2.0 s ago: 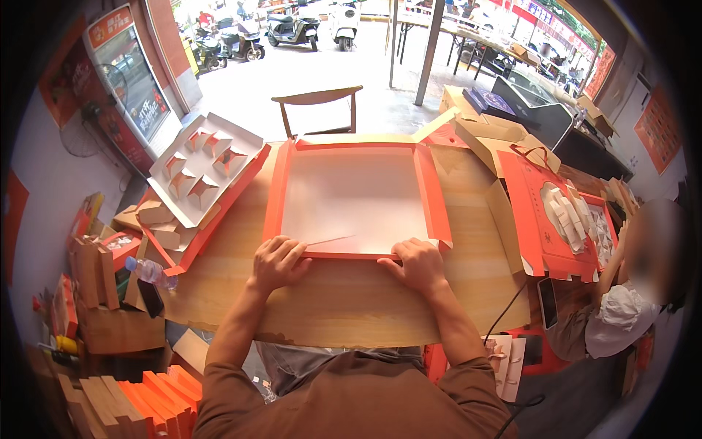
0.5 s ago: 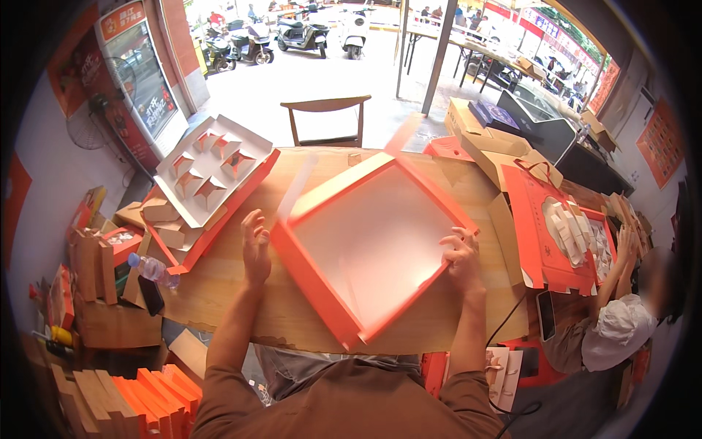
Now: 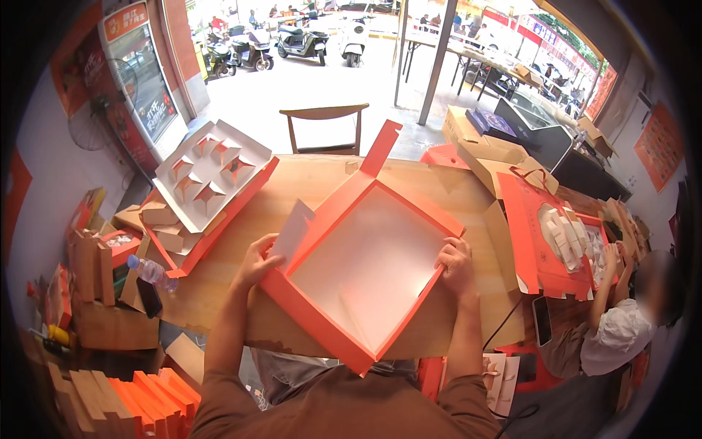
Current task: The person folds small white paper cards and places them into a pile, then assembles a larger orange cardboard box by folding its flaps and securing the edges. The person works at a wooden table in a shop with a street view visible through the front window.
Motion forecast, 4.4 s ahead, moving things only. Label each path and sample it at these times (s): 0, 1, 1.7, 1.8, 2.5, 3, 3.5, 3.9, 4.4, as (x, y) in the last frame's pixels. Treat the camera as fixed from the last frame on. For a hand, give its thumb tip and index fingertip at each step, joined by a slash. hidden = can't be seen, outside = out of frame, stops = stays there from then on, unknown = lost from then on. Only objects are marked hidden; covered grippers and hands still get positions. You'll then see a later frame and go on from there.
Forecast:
orange cardboard box with white interior: (362, 267) (357, 254) (399, 223) (398, 224) (378, 224) stops
left hand: (283, 256)/(287, 238) (284, 259)/(284, 233) (301, 274)/(311, 262) (299, 269)/(307, 259) (275, 252)/(263, 225) (322, 279)/(329, 265) (322, 285)/(330, 283) (317, 292)/(314, 294) (324, 278)/(308, 282)
right hand: (441, 261)/(440, 265) (392, 335)/(410, 285) (362, 309)/(379, 267) (355, 298)/(371, 252) (402, 305)/(397, 265) (388, 297)/(394, 291) (408, 299)/(405, 294) (410, 307)/(404, 298) (403, 298)/(411, 299)

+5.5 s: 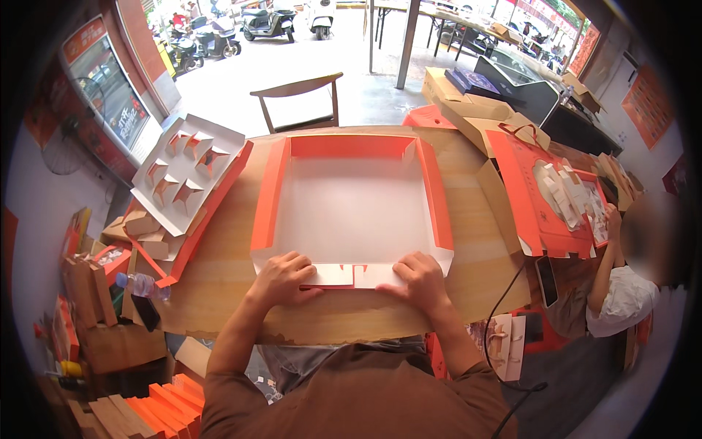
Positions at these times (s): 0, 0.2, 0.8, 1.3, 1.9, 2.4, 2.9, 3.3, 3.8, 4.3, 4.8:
orange cardboard box with white interior: (352, 211) (349, 208) (353, 222) (350, 237) (351, 255) (352, 251) (346, 258) (344, 271) stops
left hand: (321, 288)/(310, 273) (320, 283)/(313, 263) (314, 262)/(309, 246) (312, 267)/(308, 267) (290, 256)/(296, 250) (314, 204)/(309, 206) (307, 202)/(310, 187) (312, 205)/(318, 198) (304, 201)/(311, 193) (309, 198)/(314, 193) (312, 196)/(317, 193)
right hand: (383, 282)/(401, 273) (380, 281)/(399, 269) (369, 283)/(378, 275) (340, 328)/(322, 301) (429, 221)/(420, 193) (374, 195)/(360, 171) (384, 202)/(369, 184) (370, 208)/(369, 200) (369, 192)/(357, 186) (357, 202)/(358, 203) (357, 202)/(351, 199)

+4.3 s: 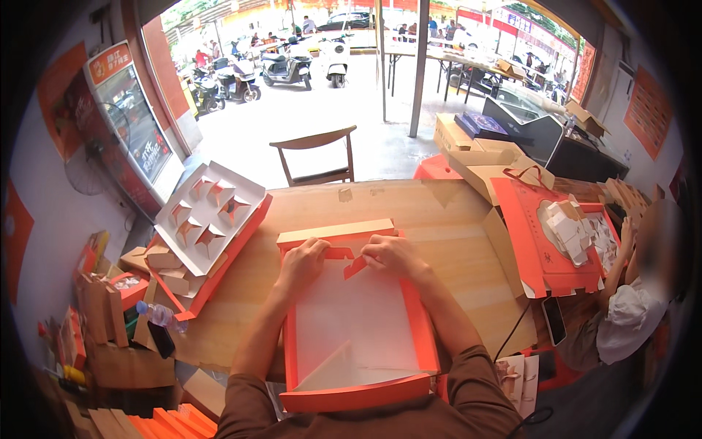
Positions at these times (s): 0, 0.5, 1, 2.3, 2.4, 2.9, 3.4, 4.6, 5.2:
right hand: (367, 255)/(368, 256) (367, 255)/(362, 252) (370, 251)/(365, 248) (375, 253)/(373, 252) (376, 254)/(374, 252) (377, 253)/(377, 254) (384, 250)/(382, 248) (380, 267)/(376, 252) (374, 263)/(373, 241)

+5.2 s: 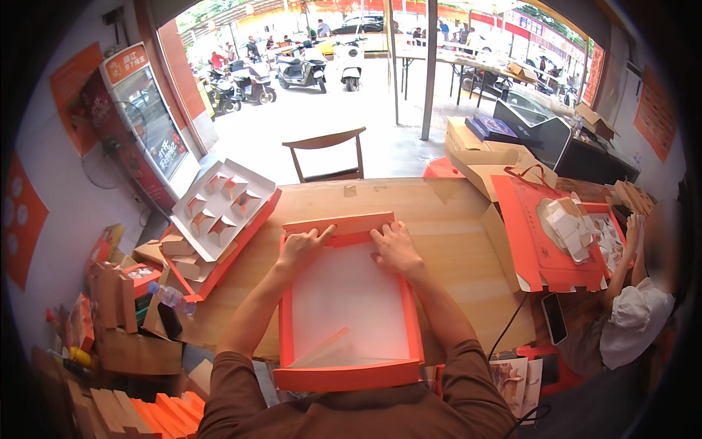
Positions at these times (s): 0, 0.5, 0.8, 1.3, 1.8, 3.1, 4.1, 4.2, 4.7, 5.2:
left hand: (325, 247)/(328, 230) (319, 247)/(327, 234) (315, 263)/(318, 251) (317, 352)/(319, 334) (321, 346)/(329, 340) (322, 349)/(335, 347) (326, 351)/(340, 350) (326, 352)/(340, 350) (329, 356)/(339, 347) (309, 380)/(315, 352)
right hand: (376, 256)/(376, 234) (375, 255)/(373, 232) (374, 255)/(374, 233) (379, 296)/(374, 274) (374, 356)/(364, 349) (375, 356)/(371, 355) (366, 357)/(368, 354) (367, 357)/(367, 353) (418, 331)/(418, 325) (401, 381)/(396, 356)

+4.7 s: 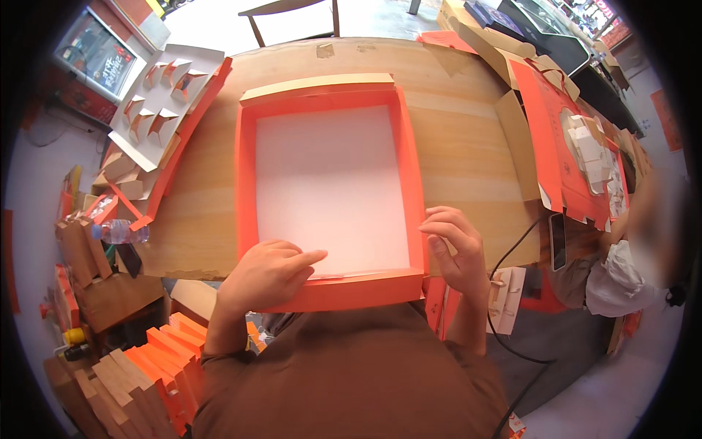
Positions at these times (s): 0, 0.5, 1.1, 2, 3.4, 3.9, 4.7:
orange cardboard box with white interior: (328, 189) (326, 188) (327, 182) (332, 174) (328, 181) (330, 180) (336, 177)
left hand: (306, 270)/(318, 257) (285, 303)/(288, 269) (288, 283)/(270, 262) (296, 244)/(281, 257) (282, 280)/(276, 263) (274, 273)/(253, 265) (268, 116)/(253, 82)
right hand: (423, 239)/(422, 231) (395, 296)/(391, 268) (377, 293)/(396, 254) (410, 240)/(415, 234) (379, 279)/(399, 271) (382, 275)/(398, 265) (394, 104)/(417, 73)

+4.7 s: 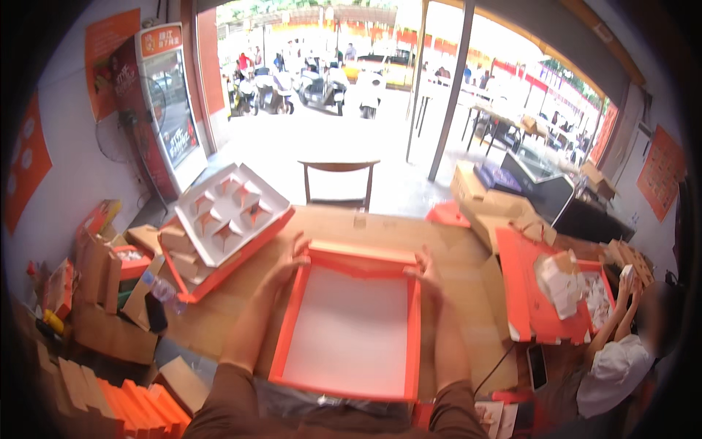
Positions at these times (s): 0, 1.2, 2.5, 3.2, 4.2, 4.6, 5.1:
orange cardboard box with white interior: (351, 324) (353, 326) (359, 334) (362, 335) (361, 338) (358, 342) (355, 343)
left hand: (311, 264)/(303, 233) (306, 269)/(312, 265) (329, 274)/(330, 270) (333, 274)/(332, 272) (323, 279)/(322, 281) (318, 271)/(323, 269) (317, 277)/(320, 272)
right hand: (403, 272)/(424, 247) (404, 265)/(401, 258) (417, 271)/(414, 265) (411, 276)/(414, 272) (410, 284)/(406, 284) (404, 280)/(401, 274) (404, 284)/(399, 280)

